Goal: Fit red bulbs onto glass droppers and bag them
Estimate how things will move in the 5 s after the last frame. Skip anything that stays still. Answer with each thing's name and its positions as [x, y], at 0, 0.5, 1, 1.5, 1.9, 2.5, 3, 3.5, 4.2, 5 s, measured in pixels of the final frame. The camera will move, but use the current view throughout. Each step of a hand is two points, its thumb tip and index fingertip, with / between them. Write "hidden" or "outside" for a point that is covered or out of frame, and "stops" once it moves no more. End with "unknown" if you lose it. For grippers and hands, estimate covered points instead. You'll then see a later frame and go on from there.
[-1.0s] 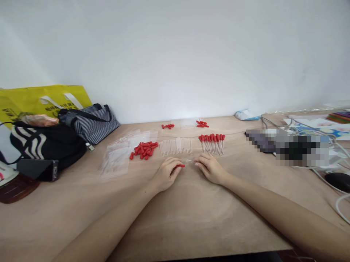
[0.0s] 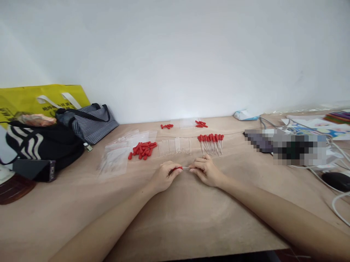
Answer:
red rubber bulb: [178, 169] [178, 172] [178, 173] [178, 174] [179, 174] [194, 141] stops
clear glass dropper tube: [189, 168] [189, 170] [189, 171] [189, 173] [188, 173] [200, 147] [196, 146] hidden hidden [197, 148]
red rubber bulb: hidden hidden hidden hidden hidden hidden hidden hidden [159, 152] [175, 168]
clear glass dropper tube: hidden hidden hidden hidden hidden hidden hidden hidden [191, 148] [190, 168]
left hand: [181, 170]/[183, 172] [182, 173]/[184, 176] [184, 173]/[183, 179] [184, 175]/[182, 179] [184, 174]/[183, 177] [174, 166]/[176, 160] [174, 167]/[176, 165] [164, 158]/[163, 158] [158, 154]/[157, 153] [177, 169]/[178, 168]
right hand: [191, 170]/[189, 171] [192, 170]/[190, 172] [191, 171]/[190, 172] [189, 173]/[189, 177] [187, 173]/[187, 177] [201, 150]/[199, 147] [199, 147]/[198, 145] [192, 147]/[195, 148] [194, 151]/[196, 150] [192, 168]/[195, 168]

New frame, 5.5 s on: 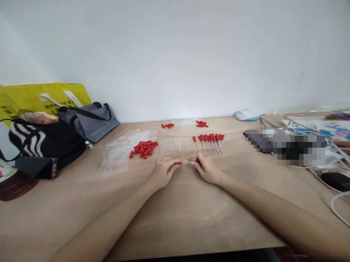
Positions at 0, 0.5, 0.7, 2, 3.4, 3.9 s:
red rubber bulb: [178, 164] [177, 167] [177, 170] [177, 173] [208, 136] hidden
clear glass dropper tube: [190, 162] [188, 167] [188, 170] [188, 171] [211, 144] hidden
left hand: [178, 165]/[182, 164] [181, 168]/[182, 171] [181, 171]/[182, 175] [184, 174]/[181, 176] [175, 166]/[175, 155] [173, 164]/[172, 158]
right hand: [193, 162]/[194, 164] [190, 168]/[192, 171] [190, 169]/[193, 172] [189, 171]/[191, 175] [215, 143]/[212, 142] [208, 143]/[210, 142]

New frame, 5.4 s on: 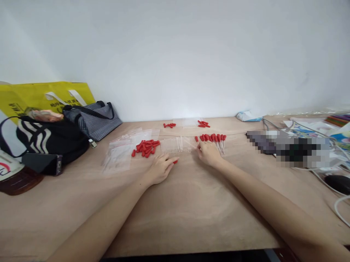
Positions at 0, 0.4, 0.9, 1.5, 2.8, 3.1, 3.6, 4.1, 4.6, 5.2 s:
red rubber bulb: [175, 162] [171, 166] [175, 163] [178, 161] [180, 171] [179, 167] [200, 137] [199, 138] hidden hidden
clear glass dropper tube: [194, 148] [190, 166] [191, 163] [189, 160] [190, 169] [189, 167] [203, 144] hidden hidden hidden
left hand: [173, 164]/[179, 158] [167, 163]/[177, 161] [175, 165]/[175, 164] [180, 163]/[181, 163] [185, 172]/[184, 174] [182, 168]/[183, 167] [179, 168]/[181, 163] [179, 168]/[181, 163] [150, 147]/[149, 146] [145, 144]/[144, 144]
right hand: [197, 149]/[199, 149] [198, 166]/[202, 164] [196, 162]/[198, 164] [194, 163]/[193, 164] [193, 169]/[191, 172] [192, 169]/[191, 169] [201, 141]/[203, 142] [199, 143]/[200, 144] [190, 145]/[192, 149] [190, 145]/[192, 148]

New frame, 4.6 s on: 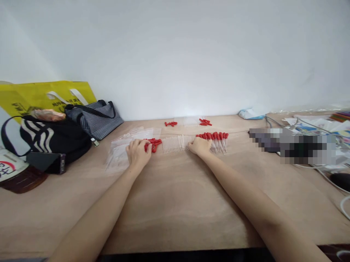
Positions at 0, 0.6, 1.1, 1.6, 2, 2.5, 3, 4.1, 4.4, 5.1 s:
red rubber bulb: hidden [142, 143] [144, 144] [175, 163] [178, 162] [180, 159] [181, 167] [184, 155] [201, 136] [198, 135]
clear glass dropper tube: hidden [191, 142] [198, 154] [196, 155] [192, 160] [191, 162] [192, 166] [195, 159] [205, 143] hidden
left hand: [152, 145]/[151, 145] [146, 142]/[146, 143] [149, 142]/[149, 140] [177, 167]/[180, 160] [179, 163]/[179, 163] [182, 161]/[183, 162] [184, 167]/[184, 169] [181, 164]/[183, 155] [182, 167]/[182, 156] unknown
right hand: [191, 144]/[194, 147] [191, 143]/[193, 146] [204, 158]/[205, 159] [203, 158]/[200, 158] [199, 161]/[197, 163] [197, 165]/[193, 166] [200, 163]/[194, 166] [200, 161]/[197, 160] [206, 143]/[205, 141] [200, 142]/[200, 141]

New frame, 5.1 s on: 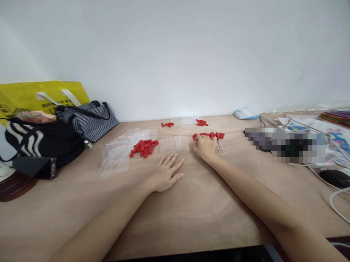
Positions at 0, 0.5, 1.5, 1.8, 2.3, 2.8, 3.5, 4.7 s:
red rubber bulb: hidden [146, 147] [177, 166] [177, 169] [178, 165] [178, 164] [179, 169] [201, 135]
clear glass dropper tube: hidden [186, 143] [189, 163] [191, 165] [189, 165] [189, 164] [190, 168] [205, 142]
right hand: [197, 142]/[197, 142] [187, 145]/[190, 147] [195, 163]/[198, 163] [196, 168]/[198, 164] [193, 165]/[194, 164] [192, 165]/[194, 166] [193, 167]/[194, 171] [204, 140]/[204, 141]

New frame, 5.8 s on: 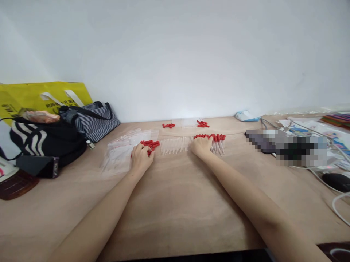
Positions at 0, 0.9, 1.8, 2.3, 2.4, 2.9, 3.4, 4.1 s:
red rubber bulb: [149, 151] [179, 166] [179, 162] [180, 168] [180, 168] [179, 170] [180, 157] [193, 138]
clear glass dropper tube: [190, 144] [191, 166] [190, 162] [190, 166] [190, 166] [189, 169] [192, 160] [194, 145]
left hand: [154, 151]/[152, 153] [178, 168]/[178, 166] [181, 164]/[183, 165] [182, 168]/[184, 171] [183, 168]/[183, 172] [184, 171]/[184, 172] [178, 165]/[179, 156] [178, 168]/[180, 161]
right hand: [196, 143]/[196, 144] [194, 165]/[196, 165] [194, 162]/[196, 165] [194, 164]/[196, 167] [194, 165]/[196, 168] [190, 168]/[192, 170] [196, 160]/[196, 161] [194, 145]/[194, 146]

